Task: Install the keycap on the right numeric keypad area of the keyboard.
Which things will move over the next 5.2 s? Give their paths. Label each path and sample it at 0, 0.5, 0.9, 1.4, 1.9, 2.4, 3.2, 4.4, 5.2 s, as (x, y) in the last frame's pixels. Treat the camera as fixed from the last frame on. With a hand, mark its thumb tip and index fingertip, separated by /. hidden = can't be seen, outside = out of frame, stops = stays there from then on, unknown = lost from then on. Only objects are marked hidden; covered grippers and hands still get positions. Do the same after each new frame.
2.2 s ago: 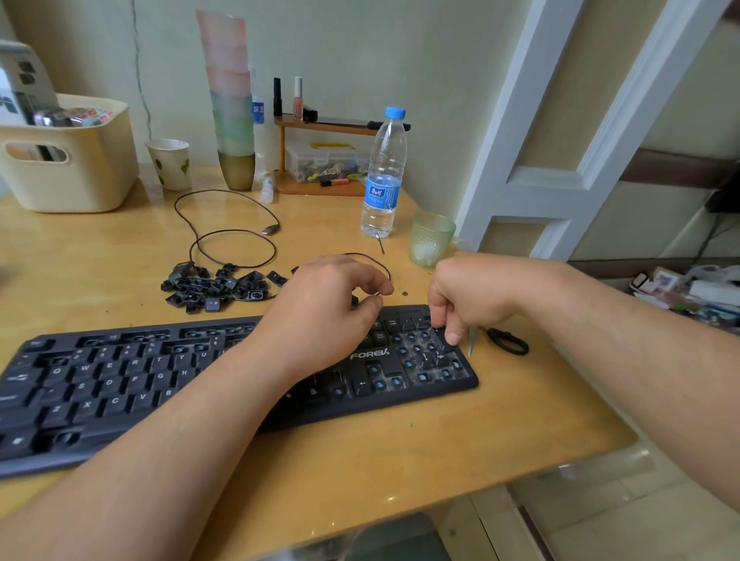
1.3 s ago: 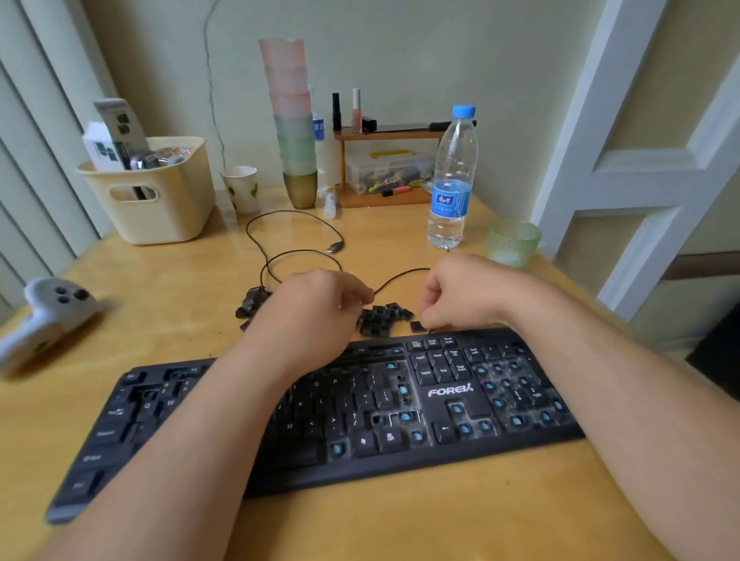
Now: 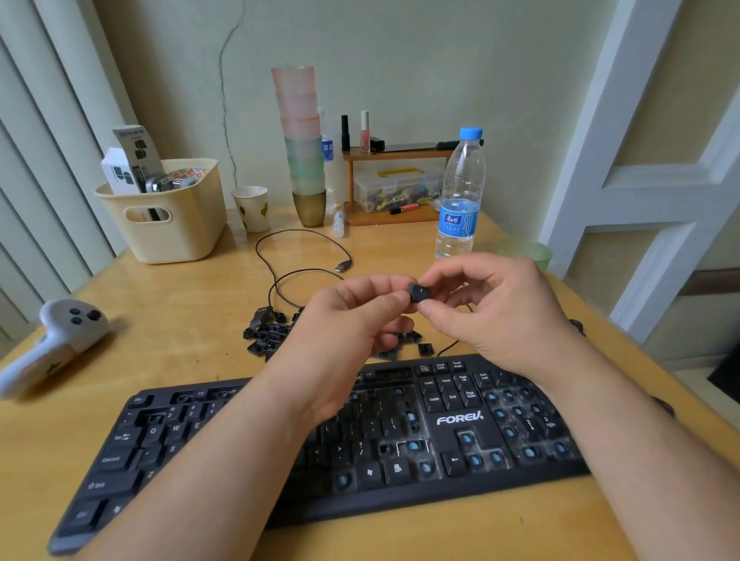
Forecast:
small black keycap: (419, 293) (416, 294) (422, 292) (425, 297) (424, 293) (446, 305) hidden (449, 329) hidden
small black keycap: (425, 349) (425, 349) (425, 349) (425, 349) (425, 349) (425, 349) (424, 336) (422, 297) (434, 303)
left hand: (401, 299)/(414, 292) (399, 292)/(413, 290) (398, 296)/(415, 282) (413, 300)/(424, 293) (411, 299)/(418, 293) (383, 303)/(390, 293) (381, 319)/(388, 312) (416, 298)/(420, 297) (434, 306)/(436, 310)
right hand: (418, 308)/(419, 286) (413, 315)/(412, 262) (413, 313)/(417, 279) (415, 318)/(420, 285) (428, 302)/(408, 276) (442, 314)/(444, 302) (429, 332)/(426, 332) (429, 286)/(418, 278) (437, 305)/(429, 296)

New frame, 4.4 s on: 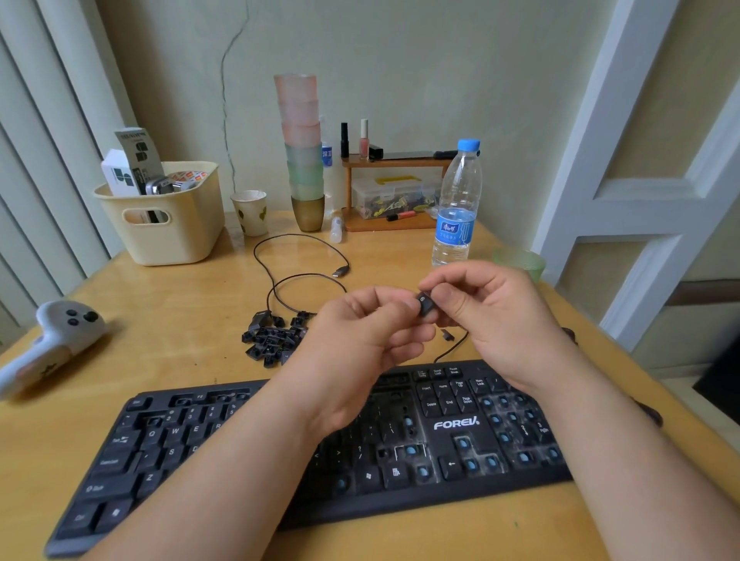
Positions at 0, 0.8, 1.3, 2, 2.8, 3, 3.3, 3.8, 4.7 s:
small black keycap: (424, 304) (436, 314) (514, 371) (519, 363) (516, 376) (513, 376) (505, 373) (522, 392) (539, 418)
left hand: (416, 305)/(420, 304) (433, 314)/(436, 317) (496, 357)/(491, 364) (489, 370)/(490, 357) (495, 361)/(495, 358) (492, 356)/(496, 362) (483, 353)/(486, 361) (483, 375)/(490, 376) (456, 363)/(462, 357)
right hand: (428, 293)/(419, 285) (437, 313)/(429, 303) (511, 365)/(492, 338) (509, 363)/(505, 330) (505, 371)/(503, 342) (506, 370)/(497, 347) (499, 368)/(483, 351) (507, 380)/(496, 368) (524, 403)/(521, 405)

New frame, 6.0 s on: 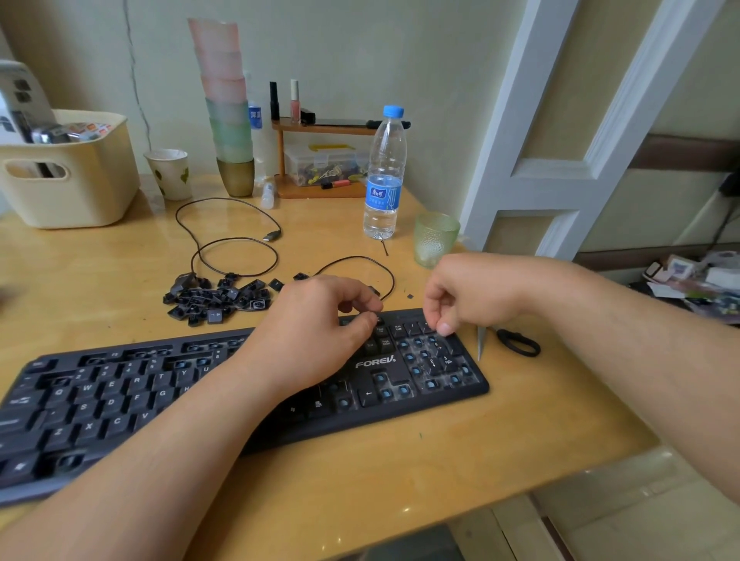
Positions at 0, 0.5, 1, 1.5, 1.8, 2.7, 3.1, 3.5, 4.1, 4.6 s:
small black keycap: (437, 332) (441, 341) (439, 343) hidden hidden (435, 344) stops
left hand: (373, 311)/(379, 307) (375, 312)/(385, 307) (378, 313)/(386, 308) (377, 315)/(384, 312) (376, 314)/(385, 312) (378, 315)/(385, 312) (377, 315)/(386, 311) (379, 316)/(387, 312) (384, 327)/(392, 322) (408, 342)/(419, 334)
right hand: (440, 332)/(436, 330) (442, 342)/(430, 341) (437, 338)/(437, 343) (435, 339)/(440, 338) (438, 341)/(442, 343) (437, 343)/(433, 341) (439, 350)/(438, 347) (434, 335)/(436, 341) (438, 348)/(417, 344) (443, 347)/(427, 345)

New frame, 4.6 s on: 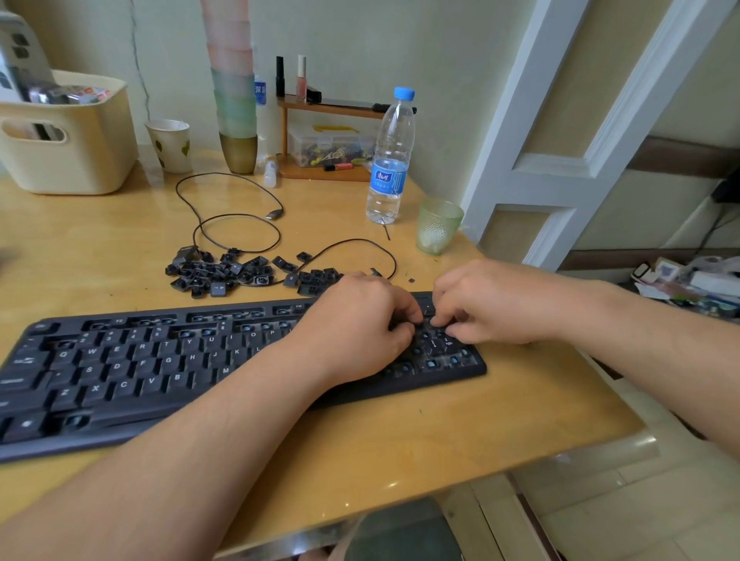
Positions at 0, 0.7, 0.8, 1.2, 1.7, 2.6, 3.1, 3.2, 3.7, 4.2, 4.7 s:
small black keycap: (441, 327) (443, 314) (442, 322) (439, 329) (442, 331) (439, 331) (442, 335) (442, 333) (433, 327) (436, 316) (412, 334)
left hand: (411, 321)/(422, 315) (410, 319)/(421, 312) (410, 319)/(422, 313) (407, 319)/(418, 313) (405, 318)/(417, 311) (406, 317)/(416, 311) (405, 318)/(415, 313) (405, 318)/(418, 311) (401, 310)/(414, 306) (399, 305)/(411, 301) (368, 296)/(390, 296)
right hand: (444, 329)/(428, 327) (450, 318)/(444, 317) (449, 327)/(442, 324) (442, 331)/(441, 332) (447, 331)/(447, 335) (440, 328)/(434, 328) (463, 319)/(436, 335) (463, 319)/(435, 331) (437, 326)/(421, 319) (437, 313)/(438, 319) (407, 331)/(406, 334)

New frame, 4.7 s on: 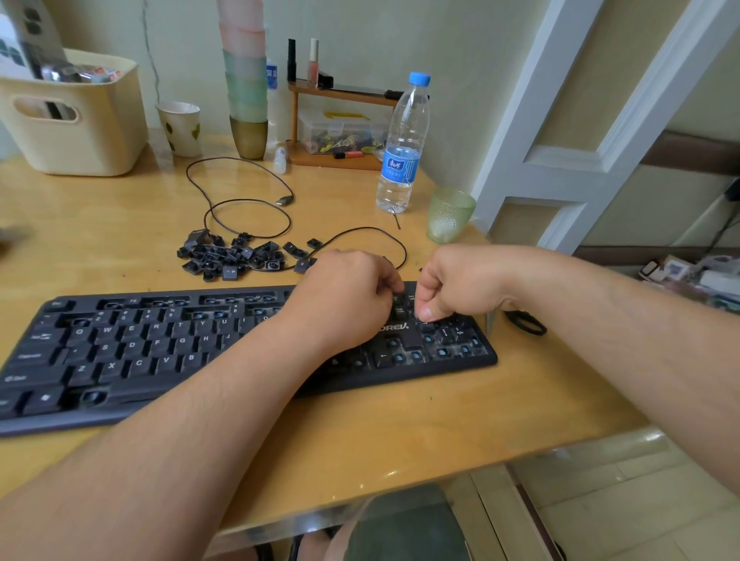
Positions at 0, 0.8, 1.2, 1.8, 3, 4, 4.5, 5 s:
small black keycap: (423, 323) (420, 322) hidden hidden (420, 319) (453, 322) (454, 317) (445, 315)
left hand: (381, 283)/(402, 284) (386, 289)/(403, 287) (382, 287)/(404, 289) (383, 290)/(406, 292) (423, 318)/(408, 311) (414, 316)/(409, 296) stops
right hand: (418, 320)/(418, 322) (419, 321)/(417, 318) (425, 305)/(424, 303) (422, 336)/(417, 318) (421, 326)/(430, 324) (458, 327)/(456, 321) (457, 318)/(441, 309) (450, 307)/(437, 309)

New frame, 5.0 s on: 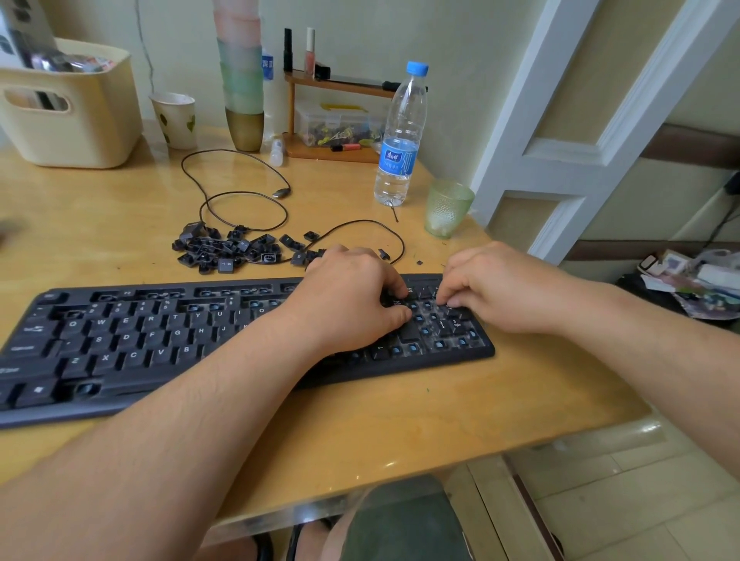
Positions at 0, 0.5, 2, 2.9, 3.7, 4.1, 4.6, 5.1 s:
right hand: (448, 300)/(435, 301) (448, 304)/(434, 308) (446, 301)/(439, 307) (451, 305)/(446, 305) (453, 304)/(454, 302) (456, 308)/(449, 310) (455, 308)/(452, 310) (456, 311)/(455, 320)

